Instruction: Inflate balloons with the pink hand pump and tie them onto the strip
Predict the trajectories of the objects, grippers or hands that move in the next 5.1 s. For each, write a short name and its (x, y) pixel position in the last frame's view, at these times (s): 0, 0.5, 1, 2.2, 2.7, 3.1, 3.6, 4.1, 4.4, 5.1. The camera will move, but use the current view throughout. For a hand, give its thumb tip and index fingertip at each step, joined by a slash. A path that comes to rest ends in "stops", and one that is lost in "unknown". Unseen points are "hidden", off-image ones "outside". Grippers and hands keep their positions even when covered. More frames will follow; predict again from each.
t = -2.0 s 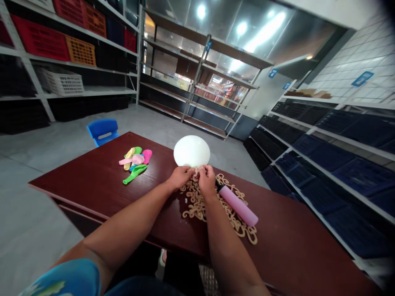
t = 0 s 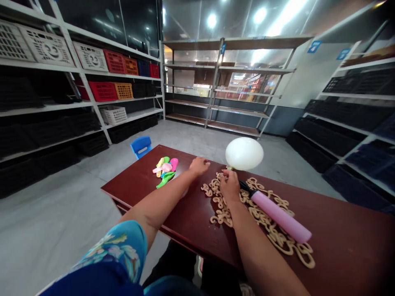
light pink balloon: (165, 168) (165, 168) hidden (211, 177) (199, 166) (192, 162) (191, 161) (187, 163) (190, 163) (192, 168)
pink hand pump: (275, 214) (275, 214) (275, 214) (275, 214) (269, 205) (269, 206) (240, 197) (233, 190) (226, 181) (232, 181)
left hand: (209, 163)/(208, 162) (160, 166)/(158, 169) unknown
right hand: (224, 176)/(223, 171) (222, 176)/(221, 173) (220, 176)/(219, 173) (212, 176)/(209, 175) (244, 177)/(246, 173) (268, 215)/(277, 204) (245, 207)/(247, 193) (236, 200)/(239, 187) (228, 192)/(233, 177) (243, 192)/(244, 177)

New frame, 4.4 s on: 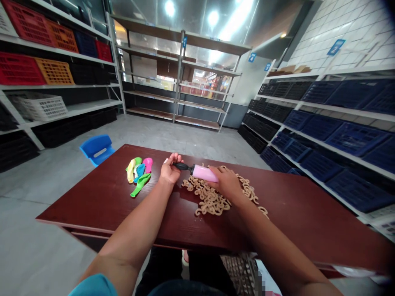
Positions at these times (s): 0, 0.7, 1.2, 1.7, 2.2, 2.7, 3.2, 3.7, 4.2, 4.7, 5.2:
light pink balloon: (167, 161) (168, 167) (160, 131) (159, 126) (166, 129) (158, 134) (152, 127) (159, 133) (144, 128) (168, 141) (134, 122)
pink hand pump: (204, 173) (208, 172) (216, 167) (221, 166) (214, 166) (213, 169) (214, 167) (212, 169) (221, 166) stops
left hand: (174, 156)/(174, 155) (173, 152)/(178, 164) (173, 134)/(173, 143) (172, 122)/(172, 132) (181, 128)/(182, 138) (177, 134)/(174, 141) (175, 131)/(172, 136) (180, 135)/(179, 143) (169, 130)/(169, 137) (188, 141)/(190, 150) (164, 127)/(164, 135)
right hand: (208, 183)/(210, 169) (219, 180)/(218, 167) (225, 177)/(226, 170) (226, 177)/(228, 170) (224, 177)/(226, 170) (223, 179)/(225, 172) (224, 178)/(225, 171) (222, 179)/(224, 173) (229, 174)/(230, 168) stops

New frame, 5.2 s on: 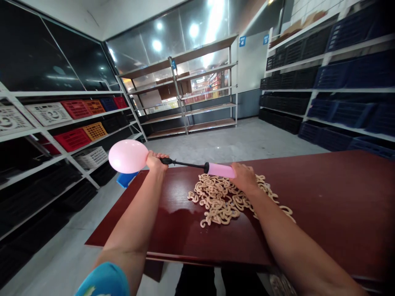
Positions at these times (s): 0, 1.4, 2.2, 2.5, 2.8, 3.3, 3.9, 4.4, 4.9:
light pink balloon: (128, 156) (146, 166) (148, 167) (125, 162) (123, 166) (132, 166) (146, 174) (112, 167) (142, 171)
pink hand pump: (219, 170) (210, 177) (207, 178) (210, 175) (208, 176) (211, 177) (209, 179) (210, 177) (203, 181)
left hand: (155, 150)/(155, 158) (173, 159)/(177, 168) (173, 159)/(177, 169) (154, 155)/(158, 163) (153, 157)/(156, 166) (161, 159)/(163, 167) (173, 165)/(176, 172) (147, 159)/(148, 166) (171, 164)/(173, 171)
right hand: (233, 175)/(232, 169) (225, 181)/(224, 174) (224, 181)/(224, 175) (227, 179)/(227, 172) (224, 179)/(225, 173) (226, 179)/(225, 172) (224, 180)/(224, 175) (227, 178)/(227, 171) (222, 182)/(223, 175)

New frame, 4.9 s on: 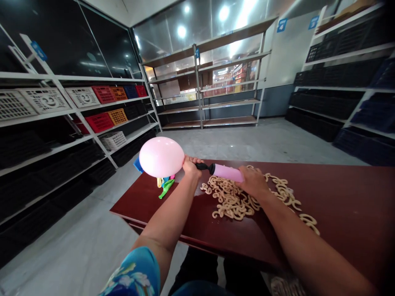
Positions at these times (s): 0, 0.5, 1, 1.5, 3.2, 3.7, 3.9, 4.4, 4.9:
light pink balloon: (162, 157) (143, 154) (157, 155) (154, 156) hidden (213, 145) (225, 144) (274, 143) (275, 141)
pink hand pump: (225, 173) (234, 169) (227, 172) (229, 172) (278, 192) (269, 199) stops
left hand: (189, 154)/(190, 161) (172, 148)/(173, 154) (185, 151)/(187, 159) (182, 151)/(183, 158) unknown
right hand: (238, 179)/(240, 173) (246, 176)/(248, 170) (241, 178)/(242, 172) (243, 178)/(245, 173) (242, 177)/(246, 171) (226, 184)/(226, 170) unknown

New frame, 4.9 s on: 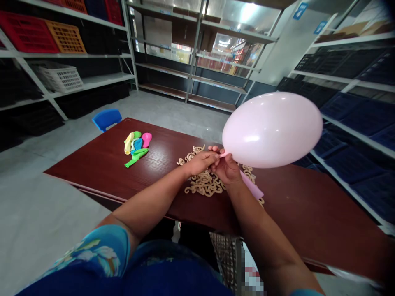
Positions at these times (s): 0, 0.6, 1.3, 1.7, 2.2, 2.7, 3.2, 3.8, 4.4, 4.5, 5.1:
light pink balloon: (272, 130) (154, 105) (197, 116) (209, 124) (203, 119) (216, 120) (183, 111) (233, 125) (198, 127) stops
tan curly tie strip: hidden (195, 157) (199, 145) (200, 146) (206, 143) (174, 127) (186, 138) (193, 141) (193, 145) (194, 146) (198, 149)
left hand: (220, 155)/(216, 166) (170, 123)/(172, 130) (187, 132)/(187, 138) (195, 138)/(198, 145) (194, 138)/(196, 146) (191, 137)/(188, 143) (190, 134)/(187, 140) (197, 141)/(192, 145) (192, 141)/(195, 147) (193, 142)/(197, 147) (200, 149)/(201, 148)
right hand: (228, 152)/(214, 150) (196, 159)/(194, 157) (203, 143)/(205, 144) (203, 145)/(204, 144) (210, 134)/(212, 134) (187, 118)/(181, 114) (197, 143)/(197, 145) unknown

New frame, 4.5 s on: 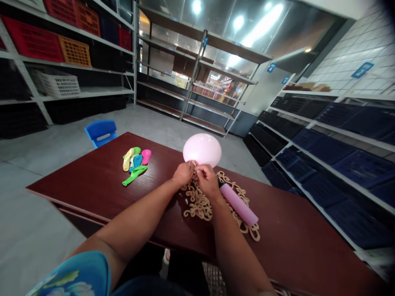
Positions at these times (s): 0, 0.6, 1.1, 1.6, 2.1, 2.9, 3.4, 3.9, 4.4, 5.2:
tan curly tie strip: (195, 167) (199, 170) (201, 168) (199, 169) (201, 171) (209, 172) (204, 170) (199, 166) hidden hidden
left hand: (195, 163)/(197, 168) (201, 171)/(202, 170) (200, 166)/(202, 169) (199, 166)/(200, 170) (199, 166)/(201, 170) (211, 179)/(202, 182) (202, 169)/(202, 172) (197, 162)/(196, 165) unknown
right hand: (198, 171)/(196, 169) (200, 170)/(201, 173) (203, 168)/(202, 168) (202, 169)/(201, 167) (203, 169)/(203, 170) (213, 168)/(212, 169) (208, 167)/(208, 167) (202, 171)/(202, 166) (199, 172)/(199, 168) (198, 174)/(196, 171)

